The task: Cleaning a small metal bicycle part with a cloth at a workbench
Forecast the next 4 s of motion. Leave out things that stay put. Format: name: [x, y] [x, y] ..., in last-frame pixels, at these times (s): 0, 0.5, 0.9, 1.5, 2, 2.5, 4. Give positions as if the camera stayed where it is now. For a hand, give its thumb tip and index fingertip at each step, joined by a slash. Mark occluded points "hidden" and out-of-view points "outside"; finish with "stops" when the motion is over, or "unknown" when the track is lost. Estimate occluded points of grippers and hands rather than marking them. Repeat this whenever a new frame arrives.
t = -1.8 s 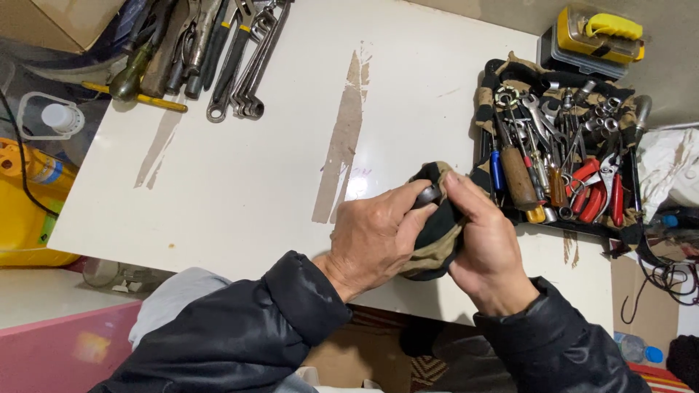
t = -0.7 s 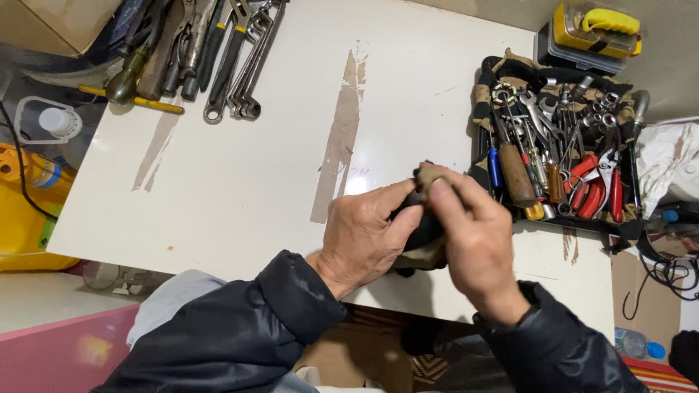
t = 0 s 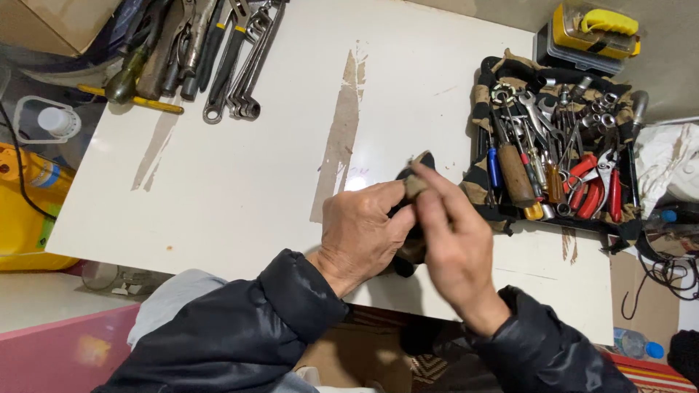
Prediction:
black and tan cloth: [414, 213] [412, 217] [425, 225] stops
left hand: [420, 198]/[414, 199] [418, 201]/[408, 208] [426, 199]/[417, 198] [432, 197]/[426, 191] [422, 195]/[414, 208] [420, 197]/[415, 204] [426, 198]/[423, 199]
right hand: [425, 191]/[418, 164] [424, 194]/[415, 168] [443, 181]/[420, 174] [447, 178]/[428, 168] [439, 183]/[421, 169] stops

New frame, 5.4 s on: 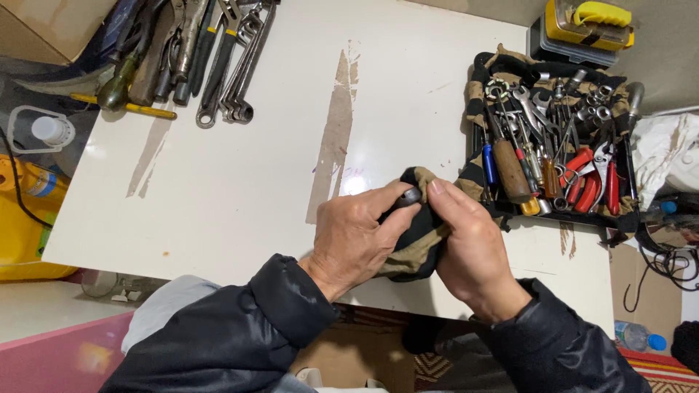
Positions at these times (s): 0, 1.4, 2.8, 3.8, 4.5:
black and tan cloth: [421, 227] [411, 203] [421, 222] stops
left hand: [414, 198]/[412, 199] [399, 207]/[377, 221] [419, 198]/[416, 187] [412, 206]/[399, 210] [416, 202]/[401, 206]
right hand: [434, 188]/[410, 179] [419, 197]/[416, 176] [433, 177]/[427, 185] [421, 185]/[414, 186] [425, 185]/[419, 170]

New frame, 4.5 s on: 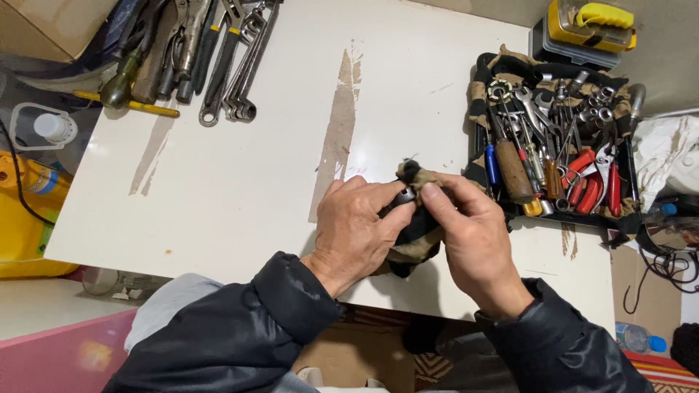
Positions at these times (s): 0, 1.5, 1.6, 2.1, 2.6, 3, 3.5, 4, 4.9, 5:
black and tan cloth: [421, 222] [422, 221] [422, 221] [412, 201] [414, 201] [416, 205] [428, 222] [420, 221] [414, 202] [414, 215]
left hand: [418, 201]/[404, 205] [421, 199]/[409, 191] [424, 197]/[414, 186] [404, 205]/[405, 199] [411, 202]/[406, 201] [414, 205]/[402, 211] [425, 199]/[418, 194] [417, 204]/[406, 196] [411, 206]/[402, 206] [414, 206]/[402, 206]
right hand: [428, 184]/[421, 170] [436, 186]/[429, 186] [440, 185]/[433, 182] [411, 205]/[416, 188] [412, 204]/[416, 193] [416, 203]/[415, 197] [437, 185]/[434, 183] [432, 190]/[428, 186] [412, 209]/[414, 201] [419, 202]/[420, 196]

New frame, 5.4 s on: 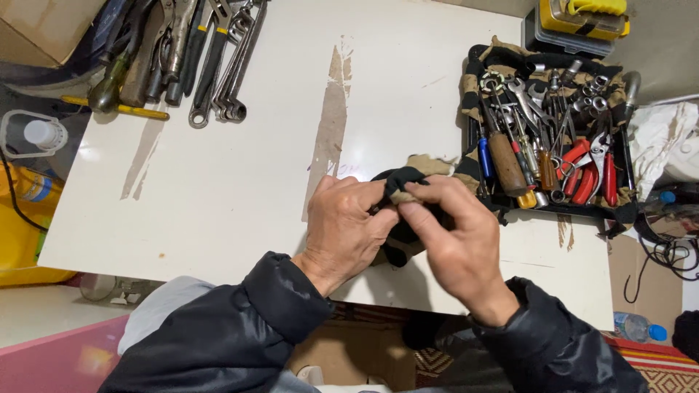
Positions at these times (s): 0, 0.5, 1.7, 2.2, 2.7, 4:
black and tan cloth: [404, 201] [418, 217] [412, 215] [412, 216] [407, 201] [411, 205]
left hand: [401, 199]/[393, 201] [418, 201]/[405, 188] [413, 199]/[407, 190] [413, 198]/[405, 184] [407, 200]/[402, 190] [410, 201]/[401, 198]
right hand: [404, 200]/[409, 188] [426, 181]/[423, 180] [419, 194]/[422, 189] [420, 195]/[422, 191] [409, 199]/[411, 193] [417, 192]/[420, 181]

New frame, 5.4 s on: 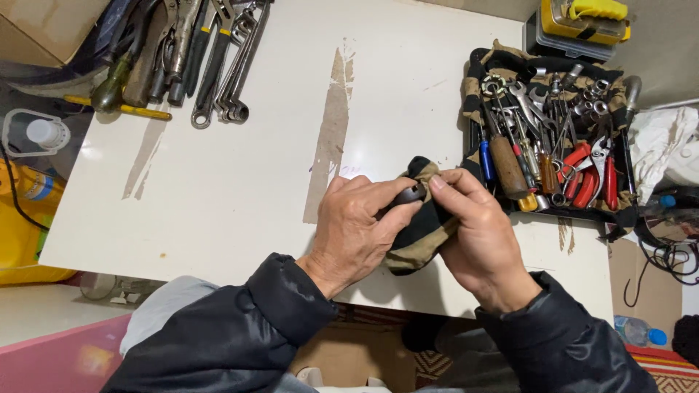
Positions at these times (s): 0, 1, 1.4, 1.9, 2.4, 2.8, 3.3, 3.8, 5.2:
small dark round metal bicycle part: [410, 194] hidden hidden hidden hidden [397, 201] hidden hidden hidden
black and tan cloth: [424, 218] [412, 213] [409, 213] [412, 215] [402, 189] [416, 189] [411, 188] [417, 191] [420, 204]
left hand: [421, 201]/[415, 186] [408, 204]/[398, 208] [410, 203]/[397, 213] [406, 199]/[403, 214] [394, 162]/[410, 179] [399, 176]/[414, 190] [394, 176]/[401, 195] [391, 171]/[413, 167] [397, 172]/[413, 189]
right hand: [437, 180]/[434, 185] [413, 193]/[410, 188] [412, 197]/[412, 191] [415, 196]/[413, 191] [407, 202]/[404, 189] [416, 187]/[419, 176] [405, 199]/[409, 182] [419, 190]/[419, 168] [421, 182]/[427, 178]

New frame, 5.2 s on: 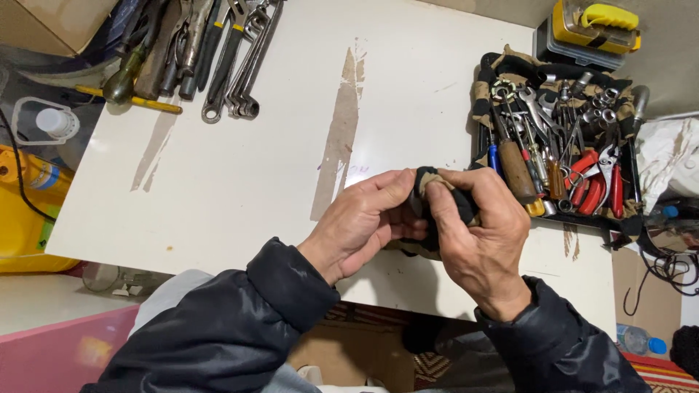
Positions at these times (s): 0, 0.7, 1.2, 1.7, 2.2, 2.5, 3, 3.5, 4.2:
left hand: [413, 173]/[428, 191] [415, 181]/[435, 167] [410, 179]/[432, 171] [410, 176]/[433, 163] [417, 186]/[433, 162] [422, 195]/[435, 168] [418, 186]/[431, 165] [418, 181]/[432, 168] [427, 199]/[436, 173]
right hand: [438, 184]/[442, 180] [430, 209]/[432, 199] [431, 195]/[433, 194] [434, 196]/[432, 191] [436, 196]/[438, 187] [449, 180]/[451, 172] [433, 198]/[435, 190] [451, 179]/[449, 170] [449, 180]/[450, 179]

